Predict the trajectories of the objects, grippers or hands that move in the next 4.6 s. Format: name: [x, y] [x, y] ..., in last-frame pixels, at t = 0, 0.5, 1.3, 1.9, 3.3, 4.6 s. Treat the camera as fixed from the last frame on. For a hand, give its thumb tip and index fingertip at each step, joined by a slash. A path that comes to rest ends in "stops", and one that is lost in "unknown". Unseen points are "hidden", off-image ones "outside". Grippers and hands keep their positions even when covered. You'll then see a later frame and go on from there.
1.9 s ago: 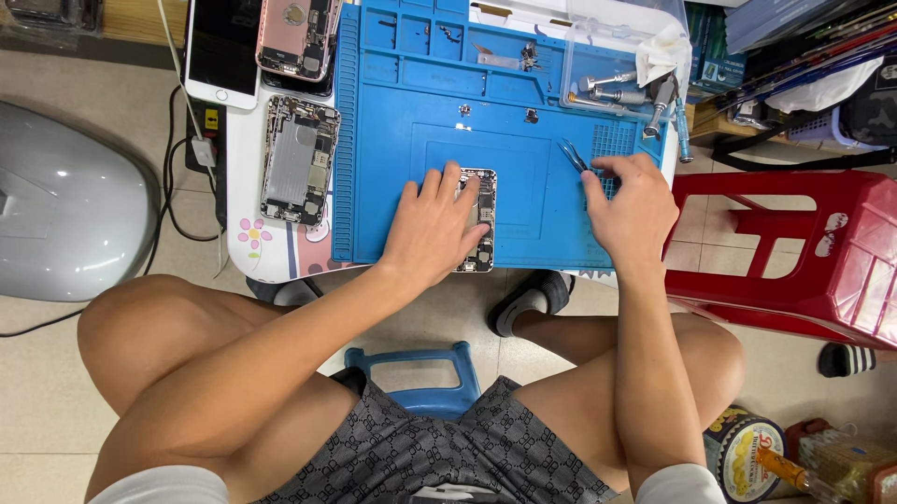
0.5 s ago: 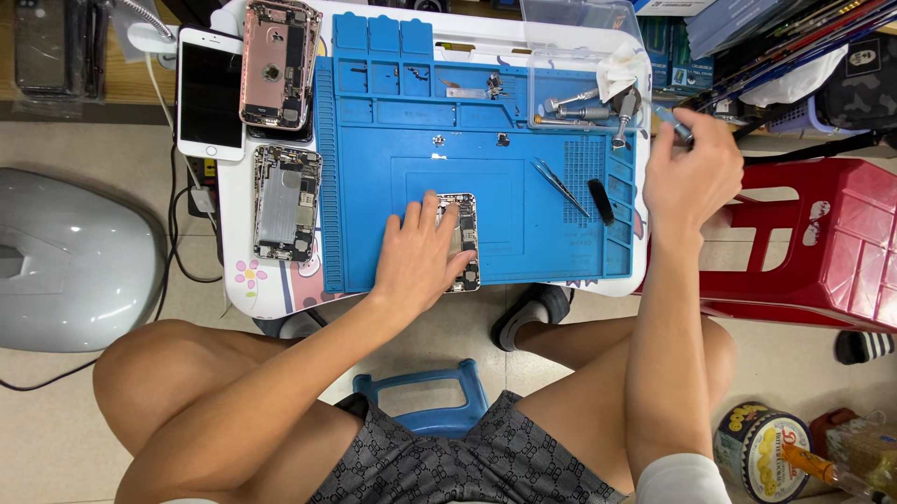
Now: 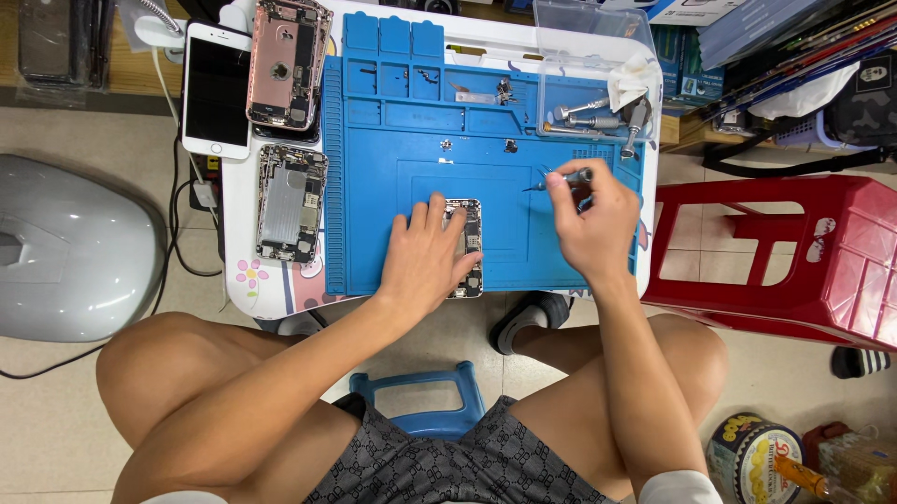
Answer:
blue and silver precision screwdriver: [563, 181] [537, 181] [667, 147] [660, 158] [563, 194] [525, 184]
left hand: [481, 256]/[457, 214] [475, 230]/[456, 201] [486, 151]/[482, 144] [483, 140]/[486, 135] [480, 186]/[491, 193] [471, 262]/[448, 211]
right hand: [554, 171]/[557, 177] [522, 185]/[524, 188] [633, 132]/[617, 146] [620, 141]/[609, 152] [528, 178]/[530, 183] [497, 174]/[499, 182]

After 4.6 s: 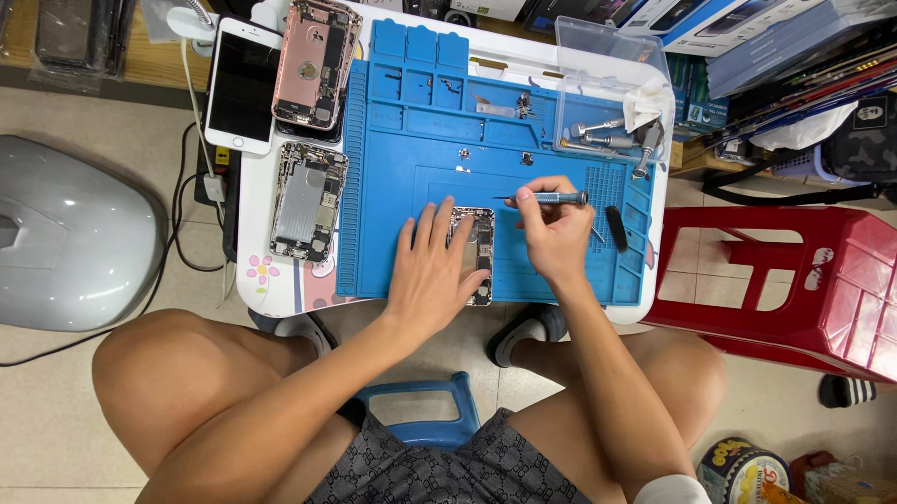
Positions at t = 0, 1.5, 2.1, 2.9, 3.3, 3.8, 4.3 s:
blue and silver precision screwdriver: [551, 199] [511, 211] [511, 208] [506, 202] [502, 194] stops
right hand: [521, 188]/[522, 195] [490, 204]/[494, 208] [488, 203]/[491, 209] [483, 202]/[491, 206] [482, 198]/[484, 190] [483, 192]/[499, 186] [494, 183]/[506, 191]

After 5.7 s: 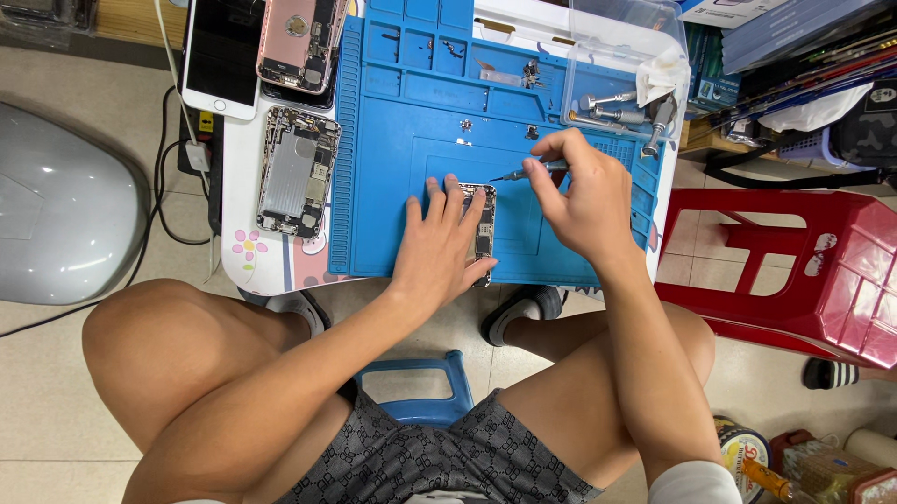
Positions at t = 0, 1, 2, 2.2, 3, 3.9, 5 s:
blue and silver precision screwdriver: [533, 171] [599, 190] [568, 190] [564, 195] [575, 196] [572, 197] [568, 194]
left hand: [496, 262]/[479, 194] [498, 264]/[481, 193] [506, 230]/[483, 184] [498, 205]/[497, 191] [507, 210]/[513, 205] [503, 210]/[510, 208] [496, 209]/[501, 202]
right hand: [531, 159]/[537, 155] [580, 179]/[594, 181] [547, 181]/[541, 181] [545, 189]/[539, 186] [558, 188]/[552, 193] [554, 191]/[550, 195] [548, 186]/[544, 191]

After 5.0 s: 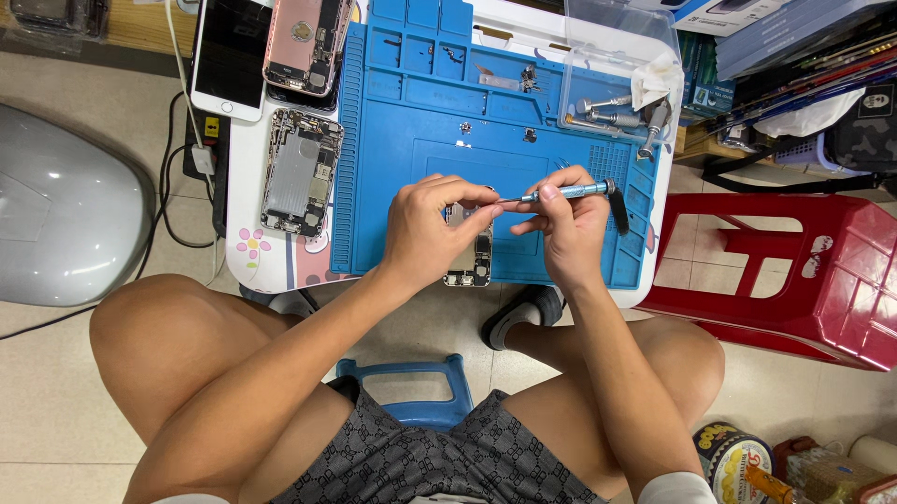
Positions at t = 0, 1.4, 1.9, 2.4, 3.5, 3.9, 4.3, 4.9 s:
blue and silver precision screwdriver: [563, 193] [518, 186] [516, 186] [516, 185] [501, 166] [512, 169] [506, 176] [503, 167]
left hand: [493, 207]/[498, 200] [480, 249]/[470, 199] stops
right hand: [544, 185]/[541, 191] [493, 180]/[500, 186] [491, 180]/[498, 187] [491, 180]/[499, 186] [474, 172]/[501, 133] [498, 155]/[491, 146] [496, 161]/[484, 156] [498, 154]/[499, 158]

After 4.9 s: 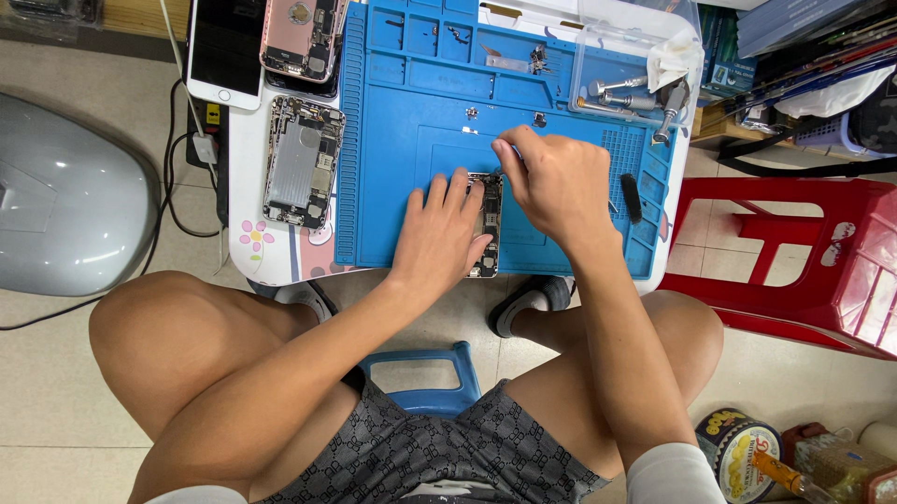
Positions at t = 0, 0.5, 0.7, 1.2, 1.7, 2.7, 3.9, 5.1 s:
blue and silver precision screwdriver: [513, 154] [507, 168] [502, 168] hidden hidden hidden hidden hidden
left hand: [488, 239]/[476, 187] [489, 237]/[477, 187] [489, 238]/[477, 187] [487, 237]/[476, 188] [487, 213]/[481, 177] stops
right hand: [507, 141]/[508, 145] [509, 175]/[498, 159] [507, 175]/[498, 162] [503, 152]/[502, 151] [496, 155]/[500, 154] [502, 156]/[504, 157] [496, 164]/[499, 160] [497, 167]/[500, 165]

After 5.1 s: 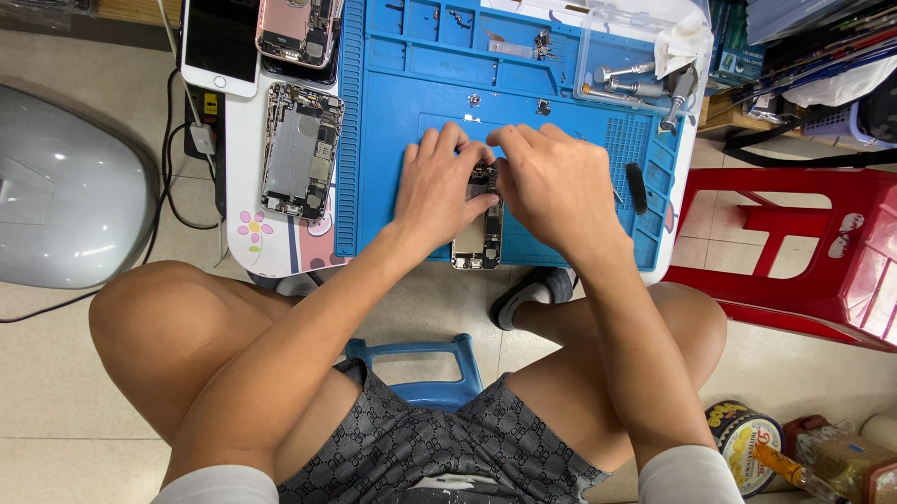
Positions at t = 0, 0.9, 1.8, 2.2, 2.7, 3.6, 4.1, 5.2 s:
left hand: [491, 202]/[485, 166] [491, 202]/[483, 166] [455, 203]/[437, 161] [478, 191]/[465, 144] [485, 208]/[475, 168] [501, 244]/[479, 183] stops
right hand: [502, 157]/[504, 154] [501, 151]/[501, 143] [461, 153]/[464, 157] [483, 144]/[487, 141] [494, 166]/[495, 156] [490, 167]/[500, 164] [492, 151]/[505, 154] [496, 152]/[503, 156]

